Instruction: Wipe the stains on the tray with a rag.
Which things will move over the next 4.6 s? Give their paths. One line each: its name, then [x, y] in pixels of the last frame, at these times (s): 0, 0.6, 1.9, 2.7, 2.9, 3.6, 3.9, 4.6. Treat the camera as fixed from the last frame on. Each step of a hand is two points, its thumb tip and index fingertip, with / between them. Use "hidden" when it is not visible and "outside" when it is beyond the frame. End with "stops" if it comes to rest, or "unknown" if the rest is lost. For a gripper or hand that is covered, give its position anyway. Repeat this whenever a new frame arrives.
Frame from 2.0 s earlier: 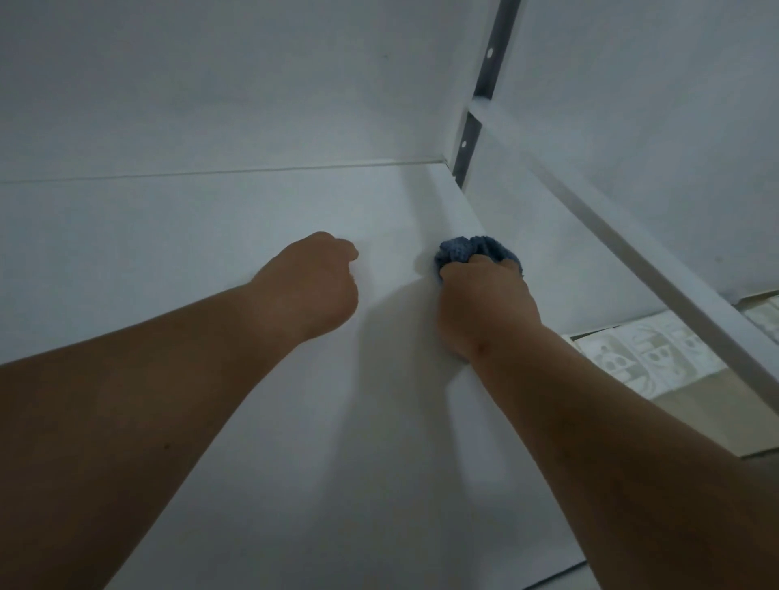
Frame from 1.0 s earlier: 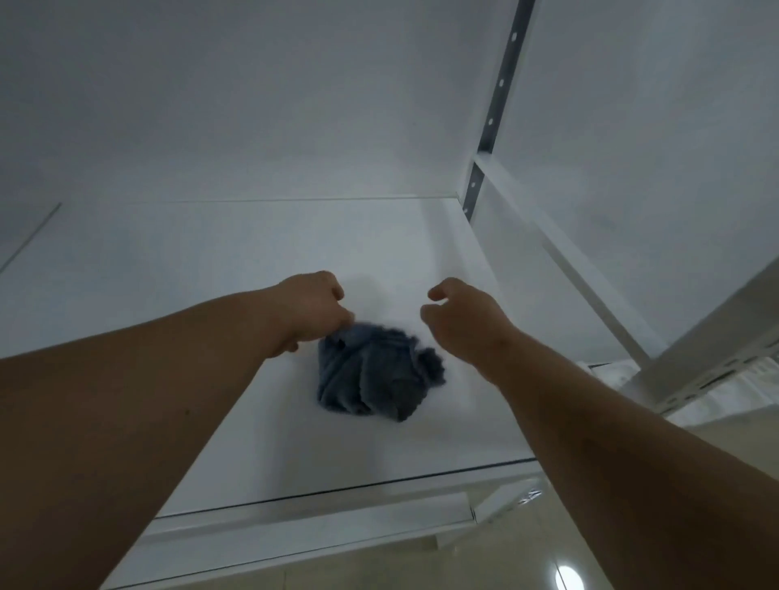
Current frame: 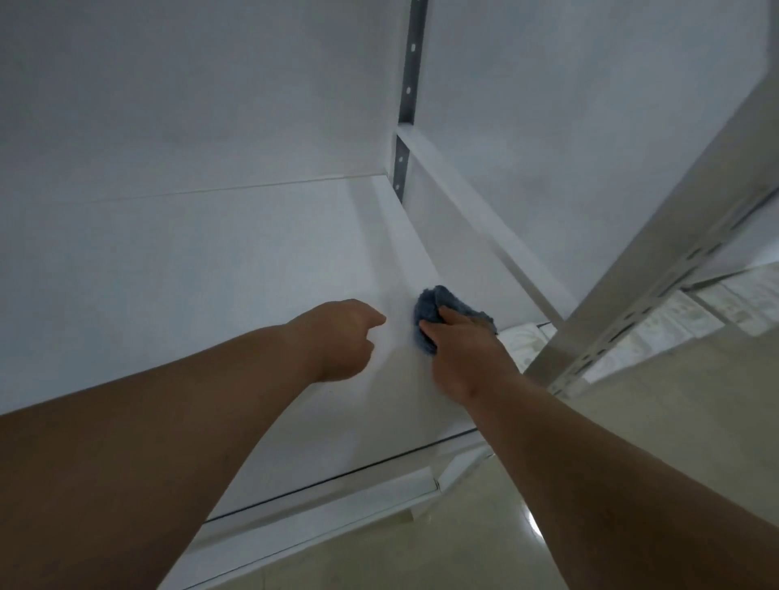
blue rag: [448, 319] [375, 321] [387, 380] [344, 279] [377, 262] [312, 234] [345, 218] [323, 188]
left hand: [370, 335]/[382, 305] [283, 325]/[300, 294] [341, 389]/[327, 389] [301, 288]/[315, 283] [356, 281]/[354, 257] [285, 247]/[281, 243] [333, 237]/[338, 198] [312, 200]/[308, 180]
right hand: [436, 349]/[421, 323] [344, 358]/[333, 326] [358, 433]/[333, 391] [310, 307]/[289, 294] [339, 281]/[331, 280] [278, 247]/[269, 239] [325, 229]/[314, 223] [302, 198]/[297, 198]

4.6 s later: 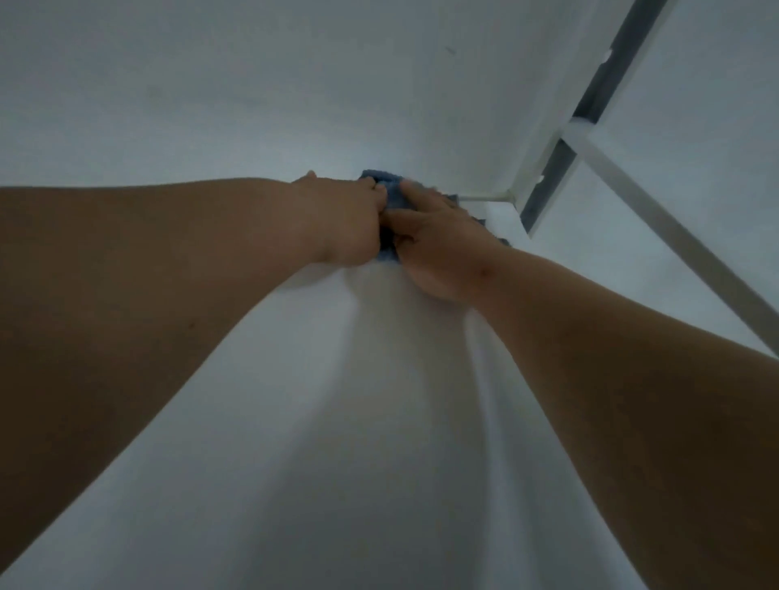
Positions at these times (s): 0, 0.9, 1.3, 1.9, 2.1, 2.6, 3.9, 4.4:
blue rag: [408, 214] [511, 346] [568, 514] outside outside outside outside outside
left hand: [386, 234]/[381, 193] [489, 384]/[483, 325] [524, 580]/[532, 461] outside outside outside outside unknown
right hand: [371, 233]/[359, 223] [489, 382]/[452, 347] [564, 572]/[505, 500] outside outside outside outside unknown

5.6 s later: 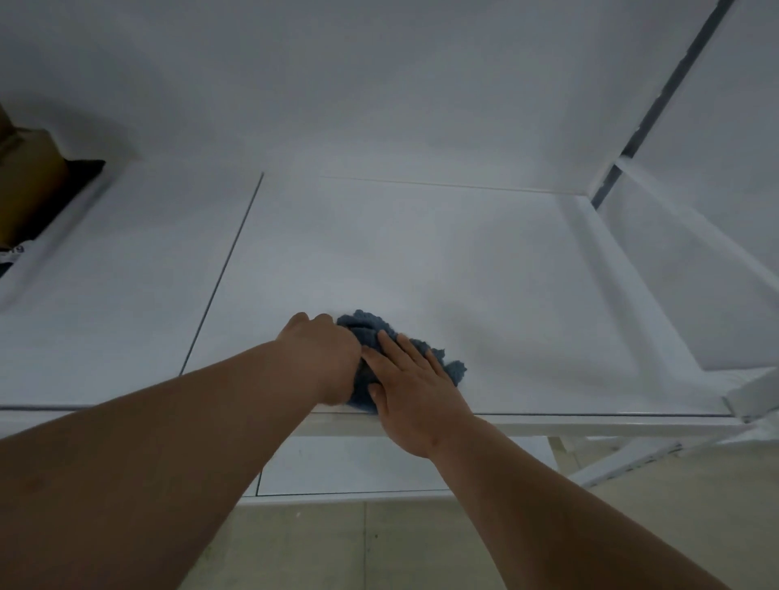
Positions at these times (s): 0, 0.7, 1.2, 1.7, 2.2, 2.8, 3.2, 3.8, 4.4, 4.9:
blue rag: [382, 359] [359, 275] [300, 302] [245, 371] [233, 398] [336, 381] [296, 433] [230, 430] [205, 289] [260, 315]
left hand: [360, 373]/[349, 360] [343, 282]/[336, 271] [273, 316]/[265, 311] [206, 382]/[207, 375] [180, 397]/[185, 397] [302, 389]/[313, 373] [233, 447]/[240, 438] [192, 424]/[181, 416] [144, 238]/[173, 234] [223, 328]/[247, 298]
right hand: [373, 377]/[363, 339] [385, 287]/[373, 266] [322, 314]/[310, 292] [263, 387]/[258, 358] [255, 425]/[253, 404] [362, 400]/[356, 394] [318, 436]/[333, 431] [231, 358]/[254, 372] [288, 256]/[276, 258] [277, 340]/[276, 315]

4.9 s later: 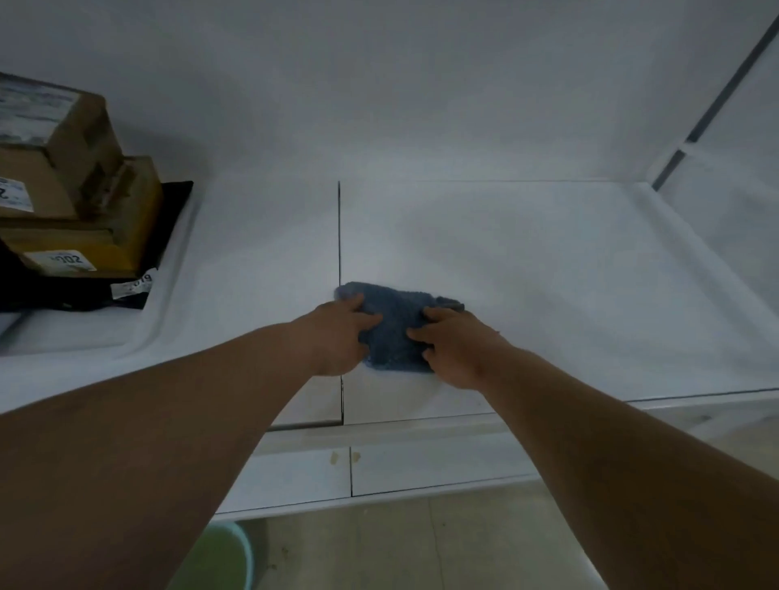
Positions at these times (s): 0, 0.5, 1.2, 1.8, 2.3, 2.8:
blue rag: [396, 326] [398, 424] [305, 449] [252, 383] [248, 209] [281, 346]
left hand: [368, 342]/[377, 310] [366, 424]/[370, 375] [302, 385]/[295, 369] [154, 374]/[169, 343] [160, 138]/[142, 150] [223, 371]/[227, 370]
right hand: [420, 349]/[405, 325] [429, 429]/[433, 429] [332, 412]/[322, 321] [285, 287]/[273, 274] [370, 177]/[342, 164] [333, 390]/[329, 367]

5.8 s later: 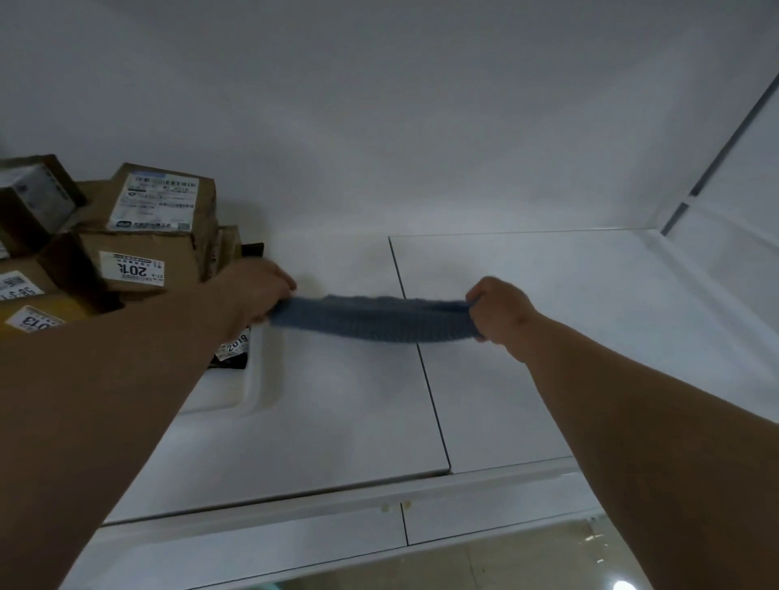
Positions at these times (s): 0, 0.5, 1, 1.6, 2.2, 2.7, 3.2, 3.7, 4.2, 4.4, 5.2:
blue rag: [375, 319] [381, 376] [339, 382] [341, 378] [339, 381] [347, 382] [343, 398] [336, 393] [326, 395] [327, 397] [320, 349]
left hand: [287, 288]/[295, 286] [314, 394]/[313, 383] [276, 344]/[278, 333] [310, 378]/[320, 366] [307, 369]/[335, 356] [338, 412]/[347, 365] [327, 453]/[323, 406] [291, 418]/[289, 417] [274, 359]/[284, 336] [309, 405]/[306, 376] [288, 336]/[290, 335]
right hand: [478, 310]/[470, 305] [477, 367]/[475, 365] [311, 368]/[310, 330] [379, 369]/[371, 368] [383, 368]/[375, 353] [368, 398]/[369, 379] [379, 419]/[372, 407] [383, 429]/[387, 427] [378, 354]/[374, 329] [357, 398]/[344, 365] [353, 342]/[344, 330]

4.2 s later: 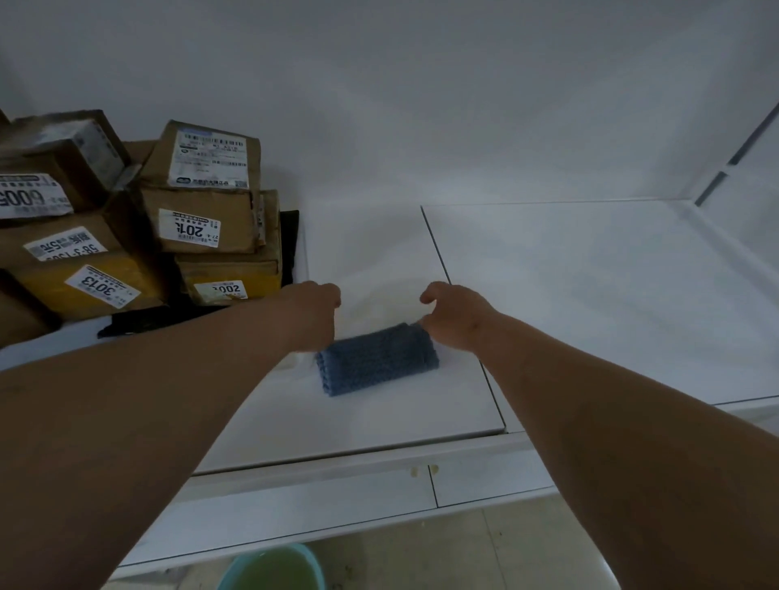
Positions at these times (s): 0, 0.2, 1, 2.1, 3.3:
blue rag: [377, 359] [378, 360] [367, 314] [356, 388] [223, 284]
left hand: [328, 322]/[333, 301] [366, 367]/[358, 340] [337, 300]/[337, 301] [335, 397]/[316, 407] [164, 268]/[188, 263]
right hand: [431, 319]/[422, 294] [410, 362]/[393, 330] [402, 307]/[389, 296] [386, 391]/[373, 384] [265, 286]/[249, 268]

